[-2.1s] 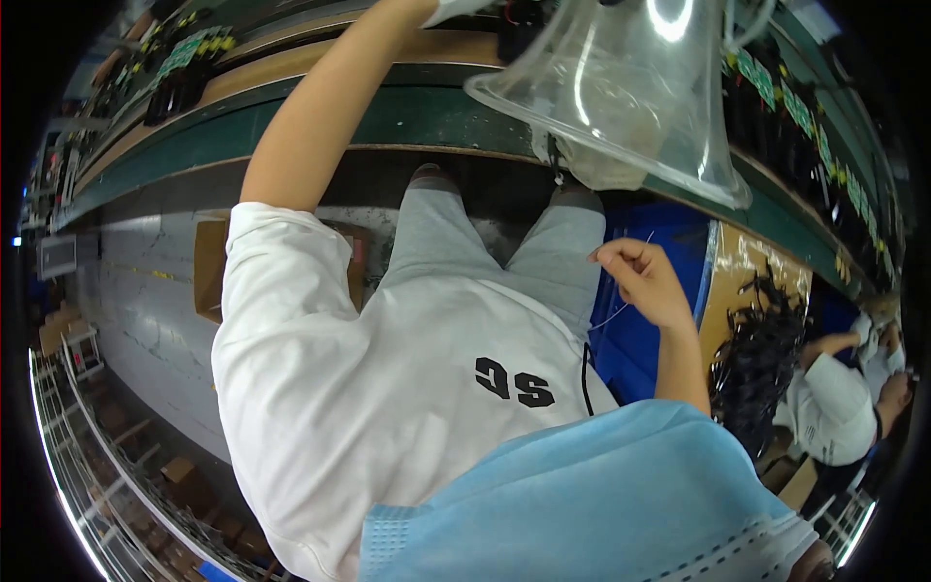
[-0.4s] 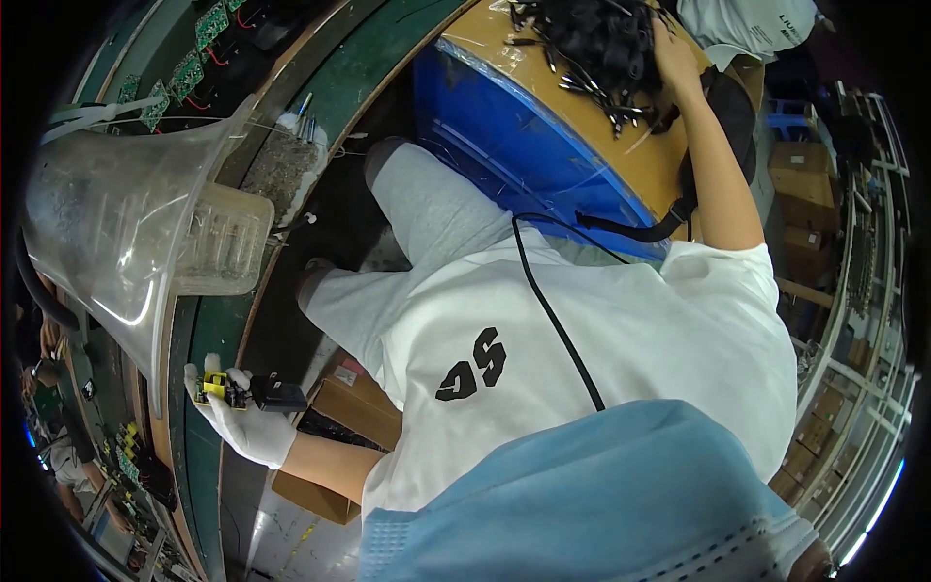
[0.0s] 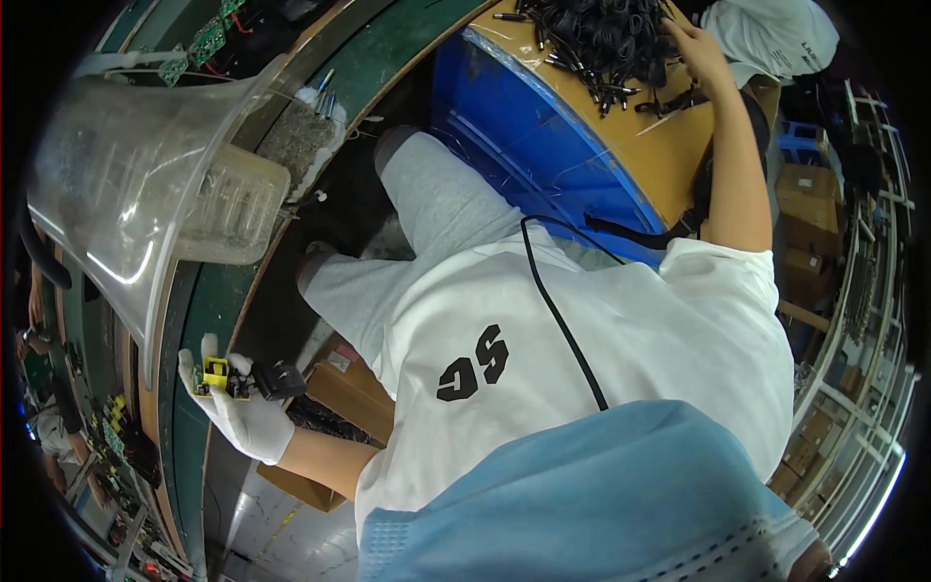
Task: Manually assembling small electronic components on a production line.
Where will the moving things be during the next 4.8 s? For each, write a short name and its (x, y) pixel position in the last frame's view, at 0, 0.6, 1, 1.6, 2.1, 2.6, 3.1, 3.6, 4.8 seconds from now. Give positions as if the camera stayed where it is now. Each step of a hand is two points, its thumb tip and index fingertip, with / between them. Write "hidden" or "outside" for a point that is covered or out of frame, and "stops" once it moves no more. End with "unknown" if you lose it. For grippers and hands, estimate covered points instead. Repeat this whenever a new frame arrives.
green circuit board with yellow transformer and black plug: (227, 378) (275, 354) (291, 339) (335, 320) (362, 300) (345, 320) (383, 276) (357, 269) (393, 252)
bundled black power cable: hidden (679, 56) (709, 42) outside (377, 267) (387, 266) (386, 228) (403, 215) (429, 255)
thin silver solder wire: hidden (705, 126) (734, 122) (755, 71) (663, 77) (529, 111) (395, 173) (414, 166) (427, 194)
left hand: (213, 384)/(188, 353) (271, 366)/(249, 326) (289, 356)/(271, 306) (330, 330)/(311, 287) (333, 327)/(360, 262) (333, 358)/(342, 285) (420, 306)/(367, 249) (389, 280)/(339, 242) (393, 276)/(361, 243)
right hand: (661, 17)/(662, 32) (702, 52)/(706, 60) (761, 17)/(748, 14) unknown

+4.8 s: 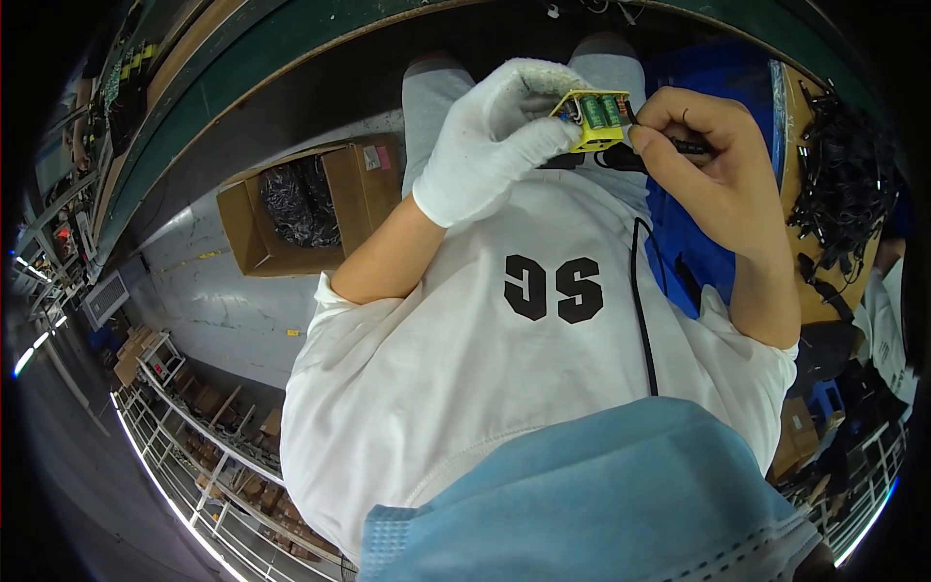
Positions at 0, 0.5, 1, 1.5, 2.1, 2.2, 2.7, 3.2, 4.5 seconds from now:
green circuit board with yellow transformer and black plug: (596, 119) (597, 118) (598, 128) (578, 111) (584, 105) (586, 105) (584, 103) (592, 106) (574, 101)
bundled black power cable: (626, 157) (664, 140) (646, 105) (631, 150) (603, 178) (605, 172) (605, 164) (684, 134) (616, 100)
thin silver solder wire: (684, 118) hidden hidden hidden (684, 66) (686, 64) (693, 69) (709, 113) (645, 59)
left hand: (574, 137)/(575, 81) (585, 149)/(589, 98) (581, 143)/(600, 121) (571, 145)/(548, 75) (572, 142)/(549, 66) (573, 139)/(551, 66) (572, 137)/(553, 68) (579, 151)/(559, 78) (579, 127)/(571, 57)
right hand: (641, 143)/(642, 153) (650, 134)/(651, 134) (663, 132)/(660, 130) (646, 127)/(642, 126) (672, 78)/(636, 110) (671, 80)/(635, 112) (667, 89)/(638, 109) (631, 122)/(631, 102) (638, 85)/(615, 63)

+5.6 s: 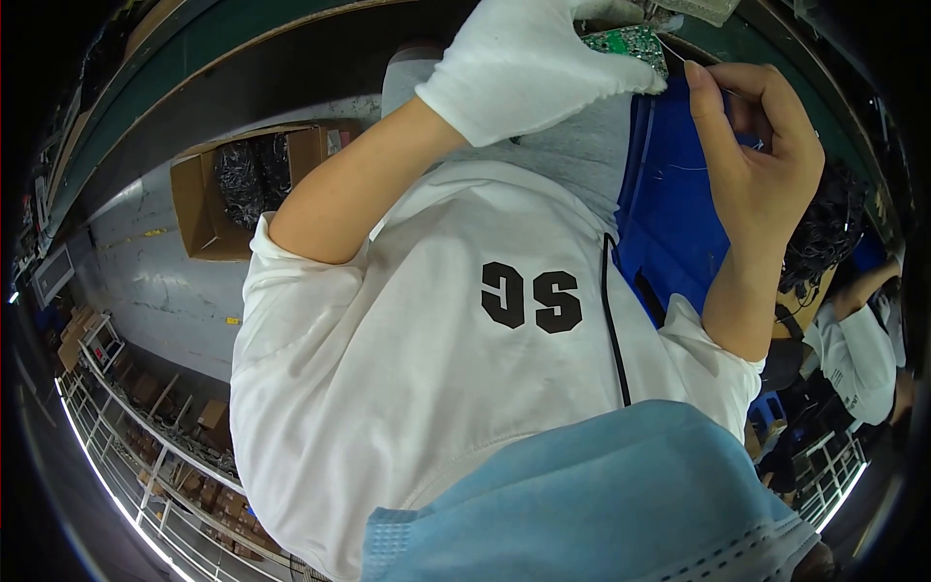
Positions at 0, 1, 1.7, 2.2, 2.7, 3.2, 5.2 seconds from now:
green circuit board with yellow transformer and black plug: (627, 51) (618, 52) (621, 45) (592, 64) hidden hidden hidden
thin silver solder wire: (679, 58) (676, 50) (668, 36) (716, 140) hidden hidden (695, 202)
left hand: (645, 76)/(630, 37) (635, 80)/(621, 38) (624, 81)/(616, 41) (607, 91)/(607, 54) unknown
right hand: (688, 74)/(700, 74) (676, 66)/(686, 55) (675, 53)/(682, 41) (728, 105)/(734, 89) (621, 98)/(611, 130) (599, 135)/(592, 137) unknown

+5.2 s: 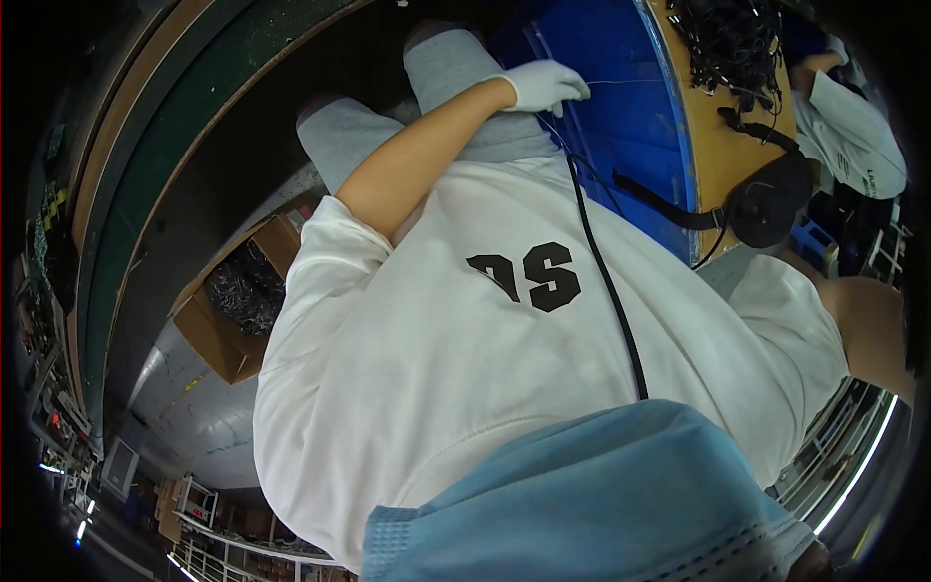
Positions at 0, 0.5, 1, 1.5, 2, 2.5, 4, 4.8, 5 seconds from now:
thin silver solder wire: (618, 81) (599, 105) hidden hidden hidden hidden hidden hidden (479, 2)
green circuit board with yellow transformer and black plug: hidden hidden hidden hidden hidden hidden (317, 110) (385, 119) (444, 93)
bundled black power cable: hidden hidden hidden hidden hidden hidden hidden (442, 109) (459, 93)
left hand: (576, 92)/(580, 95) (565, 103)/(576, 96) (462, 107)/(471, 72) (343, 153)/(339, 129) (279, 125)/(276, 101) unknown

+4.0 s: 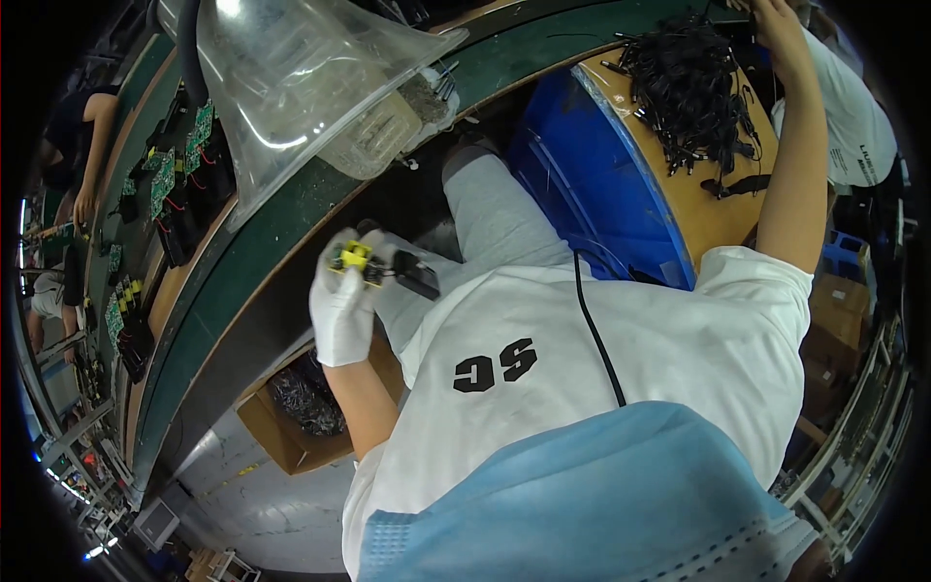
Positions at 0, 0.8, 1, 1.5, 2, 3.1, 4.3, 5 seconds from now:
thin silver solder wire: hidden hidden (468, 164) (488, 155) (508, 172) (498, 142) (505, 168) (495, 161)
green circuit board with yellow transformer and black plug: (364, 263) (416, 270) (457, 246) (474, 220) (424, 201) (430, 195) (426, 200) (438, 204)
bundled black power cable: hidden (457, 259) (467, 245) (494, 208) (473, 215) (499, 229) (478, 226) (458, 227)
left hand: (353, 265)/(342, 232) (397, 282)/(415, 233) (458, 268)/(453, 224) (490, 248)/(473, 204) (435, 222)/(393, 193) (444, 219)/(408, 188) (430, 219)/(399, 193) (438, 194)/(430, 169)
right hand: outside (494, 230)/(489, 229) (452, 200)/(445, 203) (461, 181)/(448, 176) (467, 192)/(452, 176) (464, 175)/(451, 171) (459, 196)/(449, 177) (456, 180)/(441, 168)

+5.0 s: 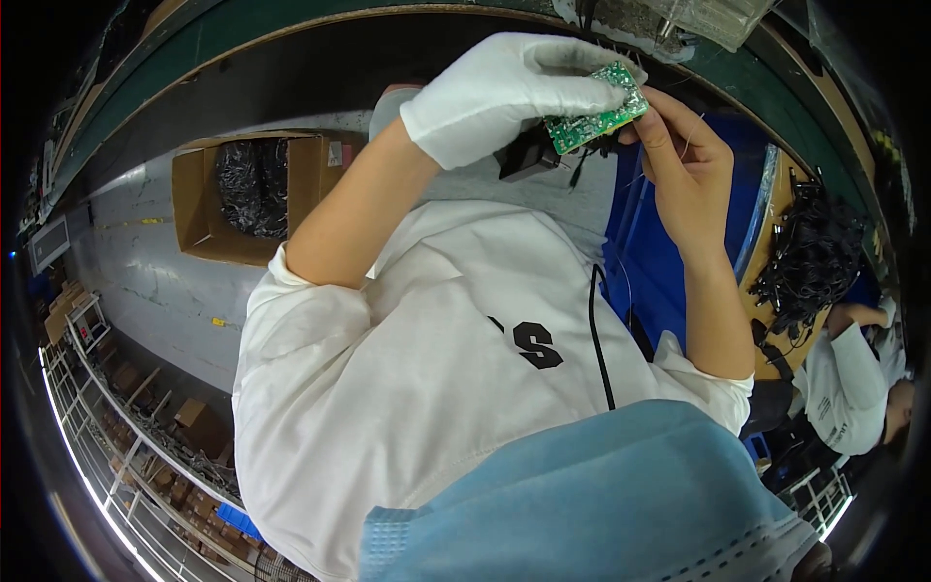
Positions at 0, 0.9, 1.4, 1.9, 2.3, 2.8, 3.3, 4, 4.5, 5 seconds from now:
thin silver solder wire: (688, 141) (696, 91) (679, 68) (689, 73) (683, 68) (715, 75) hidden hidden hidden hidden
green circuit board with yellow transformer and black plug: (596, 112) (640, 88) (638, 80) (625, 83) (625, 79) (621, 85) (446, 58) hidden hidden hidden
bundled black power cable: (589, 151) hidden hidden (552, 119) (538, 113) (517, 105) (491, 97) hidden hidden hidden
left hand: (620, 106)/(616, 75) (651, 98)/(640, 65) (616, 114)/(642, 65) (646, 106)/(652, 76) (628, 113)/(650, 80) (627, 103)/(636, 80) (454, 39)/outside unknown
right hand: (638, 113)/(627, 87) (709, 109)/(710, 104) (691, 84)/(705, 85) (700, 90)/(704, 80) (695, 85)/(702, 75) (720, 99)/(716, 80) (611, 141)/(613, 161) (592, 142)/(583, 185) (585, 165)/(586, 174) (606, 137)/(563, 170)

